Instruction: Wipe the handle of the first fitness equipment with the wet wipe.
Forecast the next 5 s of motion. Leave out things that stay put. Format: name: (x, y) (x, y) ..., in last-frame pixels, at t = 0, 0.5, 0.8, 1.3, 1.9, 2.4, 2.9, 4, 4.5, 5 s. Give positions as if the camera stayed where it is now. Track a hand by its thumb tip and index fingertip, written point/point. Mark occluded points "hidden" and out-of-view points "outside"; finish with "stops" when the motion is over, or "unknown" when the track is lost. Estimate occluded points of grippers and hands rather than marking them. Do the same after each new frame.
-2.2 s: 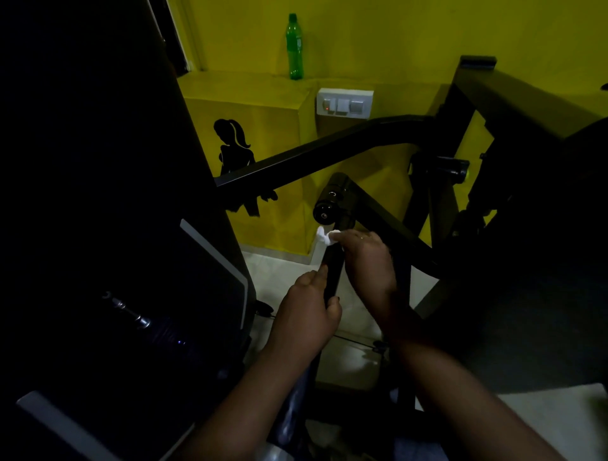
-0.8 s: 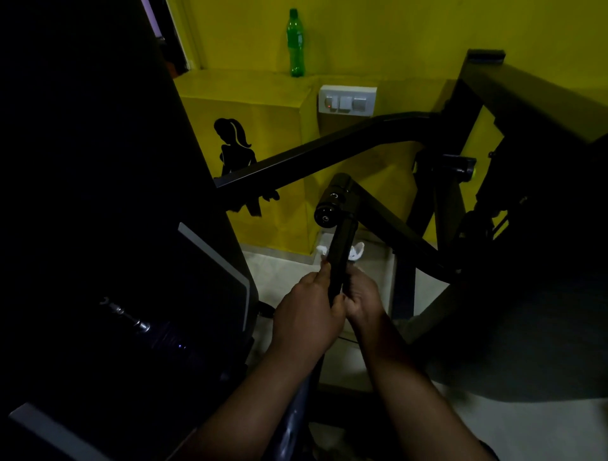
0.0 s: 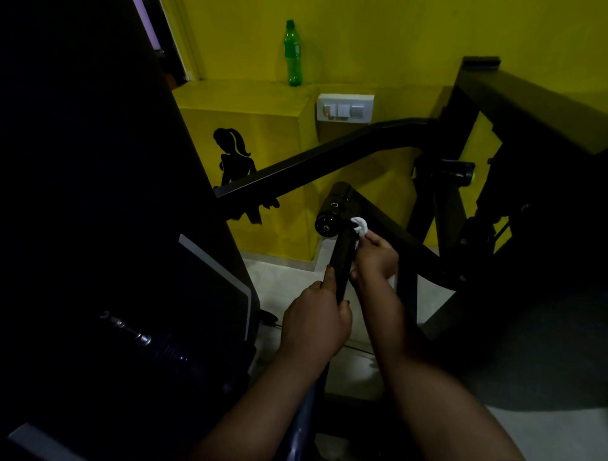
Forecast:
white wet wipe: (360, 226) (324, 259) (334, 269) (351, 288) (315, 313) (310, 322) (305, 331) (348, 212) (344, 228) (333, 220)
left hand: (347, 292)/(331, 250) (344, 295)/(334, 256) (344, 295)/(338, 271) (328, 305)/(325, 294) (302, 330)/(309, 324) (283, 360)/(294, 352) (287, 379)/(299, 374) (305, 225)/(316, 218) (305, 224)/(318, 213) (307, 225)/(319, 212)
right hand: (361, 238)/(358, 234) (320, 268)/(318, 261) (332, 291)/(324, 283) (347, 298)/(347, 282) (325, 312)/(311, 299) (311, 406)/(286, 385) (312, 350)/(303, 331) (317, 228)/(314, 224) (311, 236)/(312, 226) (335, 220)/(339, 212)

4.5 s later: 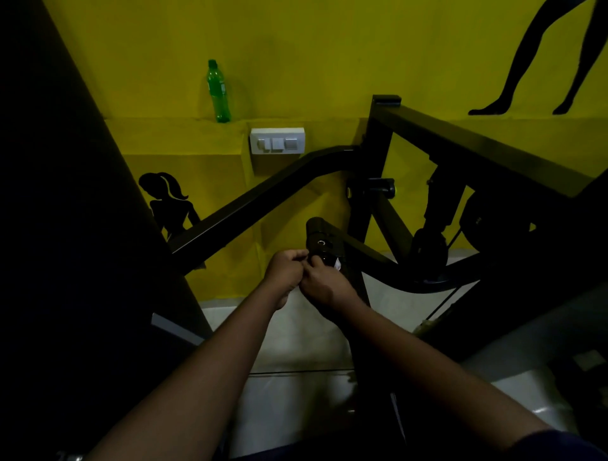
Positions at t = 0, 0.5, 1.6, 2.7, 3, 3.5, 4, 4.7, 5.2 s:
white wet wipe: (337, 264) (325, 259) hidden hidden hidden (365, 337) (428, 435) outside outside
left hand: (298, 269)/(305, 254) (301, 269)/(305, 253) (318, 262)/(308, 245) (299, 274)/(308, 259) (316, 280)/(315, 259) (343, 312)/(354, 309) (406, 379)/(413, 359) outside outside
right hand: (308, 279)/(303, 269) (328, 259)/(329, 250) (349, 275)/(343, 280) (323, 267)/(318, 266) (339, 286)/(332, 281) (361, 335)/(363, 336) (428, 424)/(429, 430) outside outside

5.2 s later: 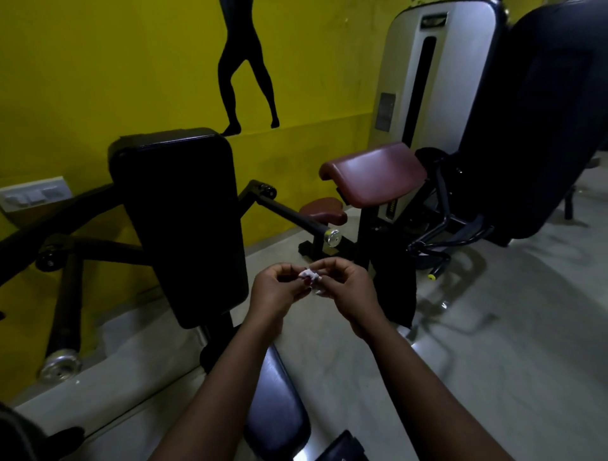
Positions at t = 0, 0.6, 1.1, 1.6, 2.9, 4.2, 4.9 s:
white wet wipe: (310, 277) (335, 223) (328, 227) (333, 236) (333, 228) (324, 231) (332, 230)
left hand: (310, 277)/(306, 272) (315, 242)/(317, 233) (318, 241)/(318, 239) (320, 238)/(321, 237) (332, 236)/(325, 237) (317, 248)/(311, 241) (321, 245)/(324, 242)
right hand: (317, 276)/(312, 270) (341, 227)/(334, 218) (336, 225)/(326, 222) (336, 240)/(332, 237) (339, 229)/(331, 228) (334, 236)/(324, 233) (339, 232)/(332, 227)

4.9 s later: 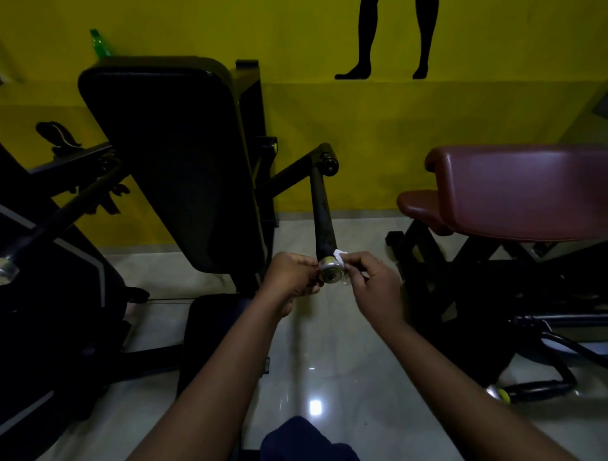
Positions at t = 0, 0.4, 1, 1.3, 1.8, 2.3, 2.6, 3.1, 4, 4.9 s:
white wet wipe: (340, 259) (327, 245) (326, 253) (322, 226) (335, 240) (300, 262) (332, 244) (333, 233) hidden (324, 254)
left hand: (316, 272)/(321, 270) (336, 263)/(328, 275) (335, 262)/(333, 265) (336, 260)/(328, 260) (327, 261)/(322, 262) (328, 267)/(313, 258) (336, 259)/(320, 257) (351, 263)/(331, 267) (345, 266)/(315, 265) (346, 266)/(332, 271)
right hand: (350, 267)/(342, 256) (332, 248)/(329, 236) (339, 253)/(327, 253) (329, 232)/(320, 225) (337, 241)/(337, 241) (319, 273)/(307, 265) (329, 254)/(326, 247) (342, 244)/(335, 235) (319, 259)/(306, 261) (337, 250)/(324, 243)

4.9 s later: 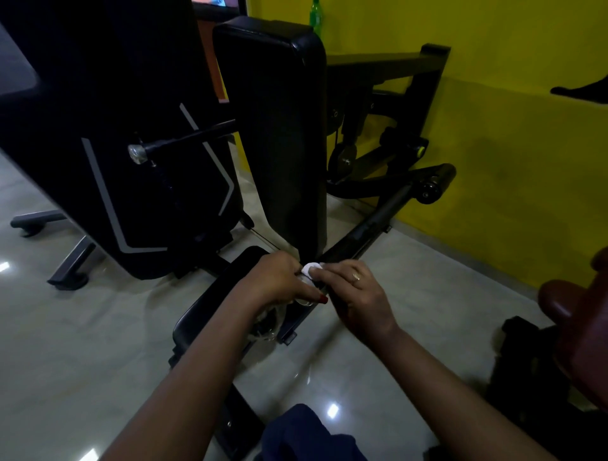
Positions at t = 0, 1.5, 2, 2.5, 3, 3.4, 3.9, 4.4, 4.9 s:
white wet wipe: (311, 271) (320, 247) (360, 255) (341, 252) (334, 241) (338, 243) (345, 239) (352, 236) (359, 233)
left hand: (323, 297)/(309, 292) (307, 251)/(310, 276) (316, 248)/(312, 277) (328, 255)/(320, 259) (341, 278)/(320, 265) (340, 283)/(322, 264) (333, 285)/(316, 264) (341, 281)/(331, 236) (347, 253)/(331, 253)
right hand: (327, 276)/(318, 261) (334, 263)/(333, 249) (354, 260)/(353, 256) (351, 267)/(342, 250) (348, 242)/(335, 243) (354, 242)/(344, 237) (341, 232)/(337, 236) (354, 232)/(347, 228) (363, 251)/(357, 234)

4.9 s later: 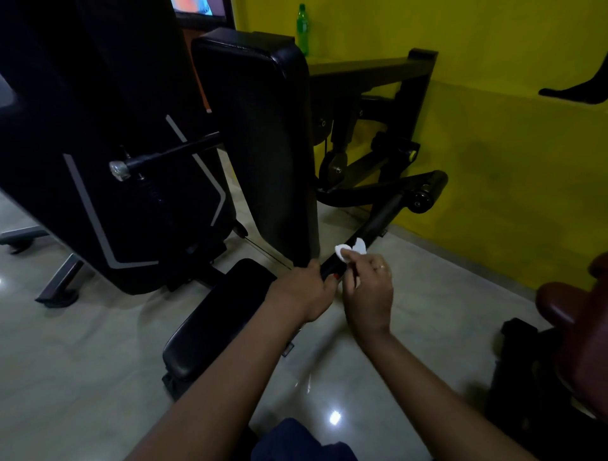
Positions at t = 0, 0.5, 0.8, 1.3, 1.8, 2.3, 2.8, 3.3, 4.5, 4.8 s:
white wet wipe: (350, 249) (345, 279) (329, 253) (351, 256) (358, 243) (353, 237) (353, 229) (353, 218) (367, 254) (379, 241)
left hand: (337, 271)/(321, 270) (337, 266)/(318, 276) (338, 265)/(321, 265) (339, 264)/(339, 239) (344, 259)/(338, 246) (349, 256)/(339, 245) (351, 255)/(335, 249) (348, 256)/(337, 250) (355, 251)/(346, 237) (358, 244)/(346, 237)
right hand: (354, 268)/(347, 250) (339, 277)/(335, 271) (333, 274)/(331, 258) (355, 257)/(352, 252) (366, 259)/(354, 244) (365, 249)/(355, 239) (361, 227)/(352, 227) (362, 233)/(355, 226) (359, 250)/(352, 243) (371, 245)/(367, 242)

